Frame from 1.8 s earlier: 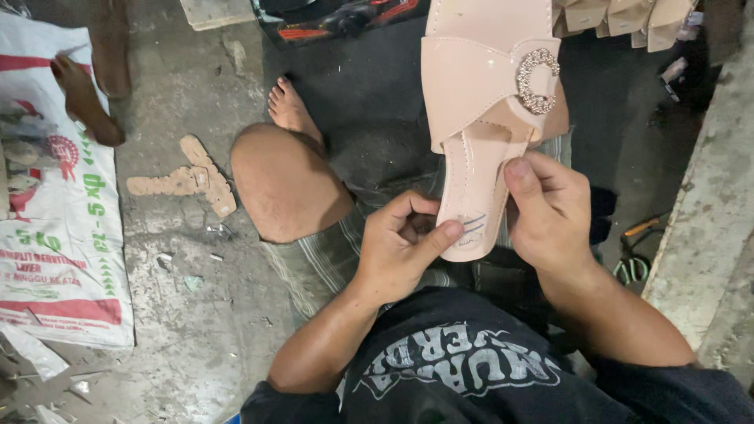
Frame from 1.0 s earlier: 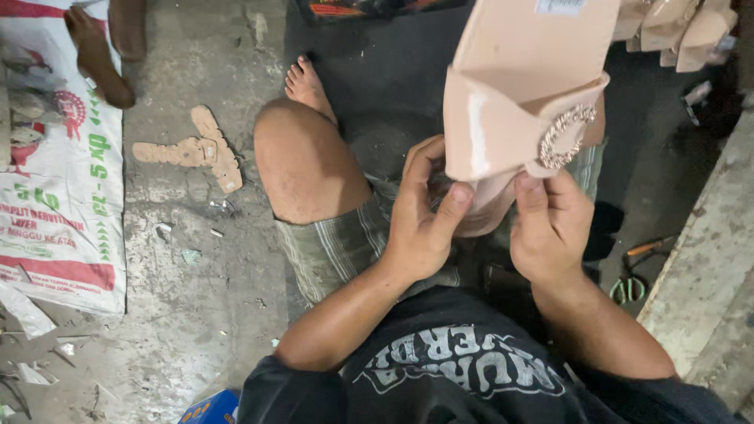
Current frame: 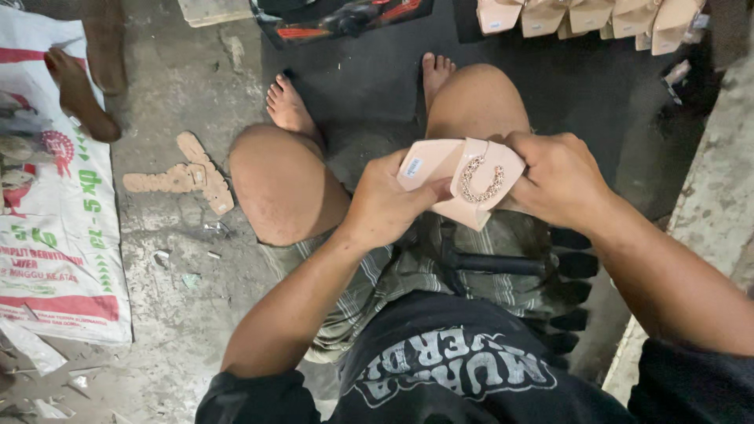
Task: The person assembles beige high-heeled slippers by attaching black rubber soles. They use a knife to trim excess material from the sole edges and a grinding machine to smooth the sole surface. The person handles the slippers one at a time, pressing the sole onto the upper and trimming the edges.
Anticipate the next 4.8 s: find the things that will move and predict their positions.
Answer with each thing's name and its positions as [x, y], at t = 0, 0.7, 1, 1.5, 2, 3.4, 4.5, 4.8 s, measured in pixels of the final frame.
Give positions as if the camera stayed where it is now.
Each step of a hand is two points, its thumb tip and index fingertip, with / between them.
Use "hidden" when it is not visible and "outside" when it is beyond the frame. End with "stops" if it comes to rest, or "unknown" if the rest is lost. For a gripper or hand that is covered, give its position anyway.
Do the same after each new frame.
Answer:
beige slipper with rhinestone buckle: [465, 179] [483, 142] [468, 147] [378, 225] [394, 243] [386, 250] [401, 237] [402, 248]
black-handled hammer: [492, 264] [492, 264] [482, 270] [467, 278] [538, 267] [483, 250] [520, 240] [504, 253]
left hand: [449, 185]/[448, 163] [451, 167]/[457, 136] [450, 149]/[454, 124] [407, 245]/[346, 128] [414, 282]/[371, 164] [394, 273]/[373, 183] [420, 263]/[409, 190] [418, 255]/[408, 197]
right hand: [490, 177]/[497, 153] [505, 159]/[496, 138] [491, 154]/[483, 136] [466, 279]/[435, 245] [493, 276]/[486, 250] [442, 277]/[435, 264] [475, 269]/[464, 261] [460, 268]/[453, 253]

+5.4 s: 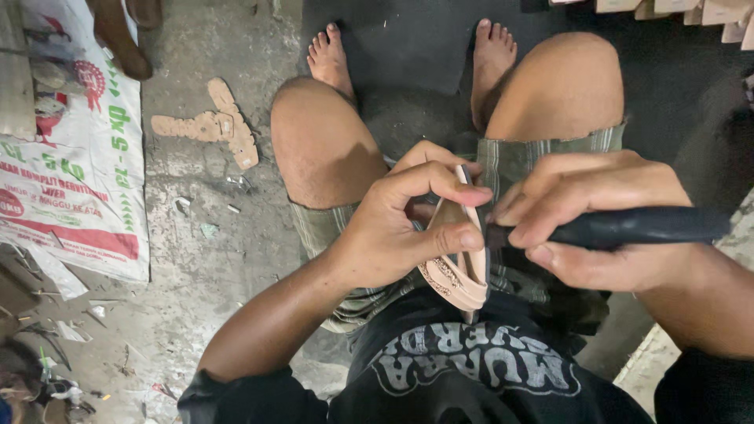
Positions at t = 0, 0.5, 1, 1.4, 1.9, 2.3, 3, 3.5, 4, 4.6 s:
beige slipper with rhinestone buckle: [457, 250] [453, 238] [452, 274] [447, 279] [441, 276] [437, 268] [434, 233] [444, 247] [437, 249] [453, 245]
black-handled hammer: [607, 228] [572, 280] [539, 294] [540, 310] [539, 300] [529, 300] [531, 327] [531, 290] [529, 272] [554, 279]
left hand: [481, 240]/[485, 199] [463, 286]/[480, 194] [456, 303]/[482, 260] [457, 320]/[481, 285] [472, 352]/[462, 227] [454, 324]/[463, 245] [453, 263]/[379, 164] [462, 333]/[428, 198] [436, 286]/[414, 175] [452, 279]/[440, 177]
right hand: [529, 248]/[525, 233] [512, 285]/[510, 280] [499, 302]/[497, 295] [500, 323]/[496, 315] [497, 321]/[487, 305] [494, 325]/[488, 315] [484, 291]/[492, 273] [477, 298]/[479, 284] [485, 291]/[486, 280] [506, 263]/[508, 247]

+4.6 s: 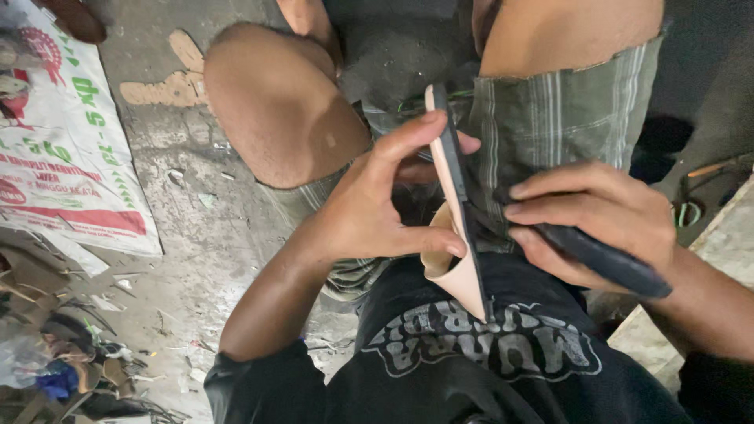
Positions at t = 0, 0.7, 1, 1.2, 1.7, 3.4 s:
beige slipper with rhinestone buckle: [455, 212] outside [618, 64] [626, 15] [621, 6] hidden
black-handled hammer: [583, 247] [628, 230] stops
left hand: [457, 249]/[433, 127] [381, 66]/outside [232, 51]/[194, 1] [193, 60]/[159, 24] [162, 94]/[145, 67] outside
right hand: [522, 225]/[523, 207] [725, 112]/[699, 93] [621, 99]/[606, 98] [603, 75]/[592, 75] [603, 35]/[632, 27] outside

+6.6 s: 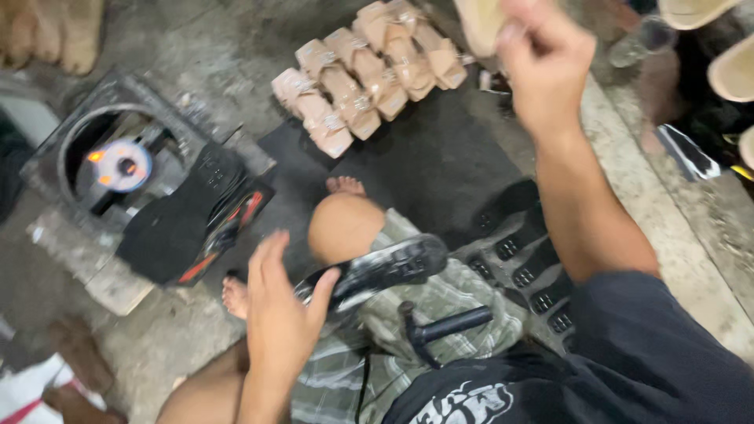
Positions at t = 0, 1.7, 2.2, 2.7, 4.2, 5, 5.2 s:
black rubber sole: [371, 271] [343, 265] [351, 267] [439, 233] [396, 391] [407, 311] [410, 309]
beige slipper with rhinestone buckle: [481, 21] hidden [211, 246] [326, 368] [381, 410] [374, 304] [375, 307]
left hand: [336, 273]/[285, 237] [340, 249]/[292, 208] [121, 280]/[81, 242] [276, 341]/[258, 287] [328, 381]/[319, 330] [415, 385]/[396, 339] [419, 370]/[416, 341]

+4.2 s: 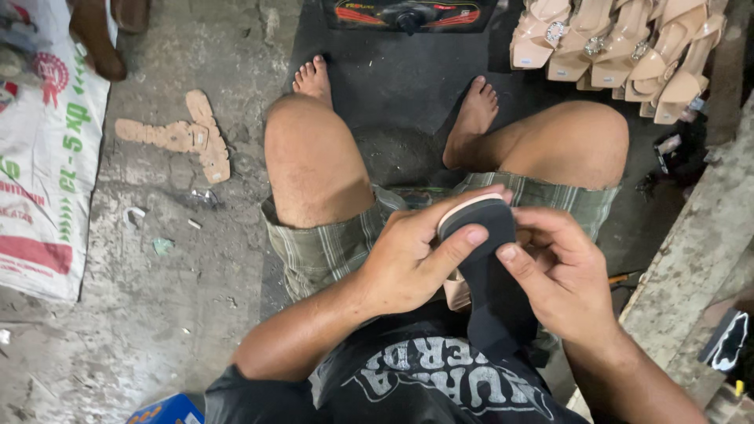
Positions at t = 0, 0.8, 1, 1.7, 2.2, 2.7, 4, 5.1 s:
black rubber sole: [495, 289] [530, 244] [532, 245] [524, 261] [509, 269] [497, 269] [506, 229] [526, 230]
beige slipper with rhinestone buckle: [457, 289] [506, 213] [503, 215] [505, 227] [513, 237] [497, 239] [517, 247] [524, 241]
left hand: [480, 231]/[495, 186] [467, 295]/[467, 251] [484, 289]/[480, 267] [494, 270]/[489, 199] [484, 263]/[488, 235] [474, 249]/[464, 233] [505, 245]/[518, 230] [494, 234]/[498, 223]
right hand: [505, 252]/[516, 217] [578, 219]/[590, 204] [555, 226]/[582, 216] [555, 248]/[565, 228] [548, 254]/[569, 239] [544, 248]/[573, 220] [532, 266]/[542, 242] [582, 258]/[566, 241]

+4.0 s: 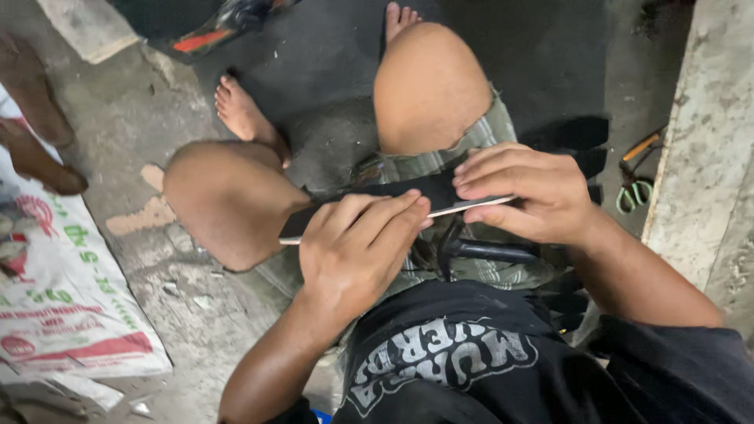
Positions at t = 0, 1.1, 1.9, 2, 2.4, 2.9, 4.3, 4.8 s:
black rubber sole: [424, 194] [446, 186] [407, 240] [381, 242] [384, 233] [393, 210] hidden hidden
beige slipper with rhinestone buckle: [438, 212] [444, 201] [454, 227] [439, 216] [395, 303] [394, 260] [384, 116] [355, 122]
left hand: [419, 220]/[420, 201] [411, 207]/[406, 197] [403, 339]/[368, 288] [392, 335]/[359, 281] [383, 338]/[352, 291] [383, 306]/[357, 264] [381, 229]/[380, 208] [351, 171]/[379, 173]
right hand: [470, 219]/[467, 190] [514, 191]/[494, 177] [415, 375]/[390, 332] [403, 353]/[379, 301] [398, 306]/[381, 266] [405, 257]/[396, 225] [425, 192]/[411, 158] [391, 158]/[382, 156]

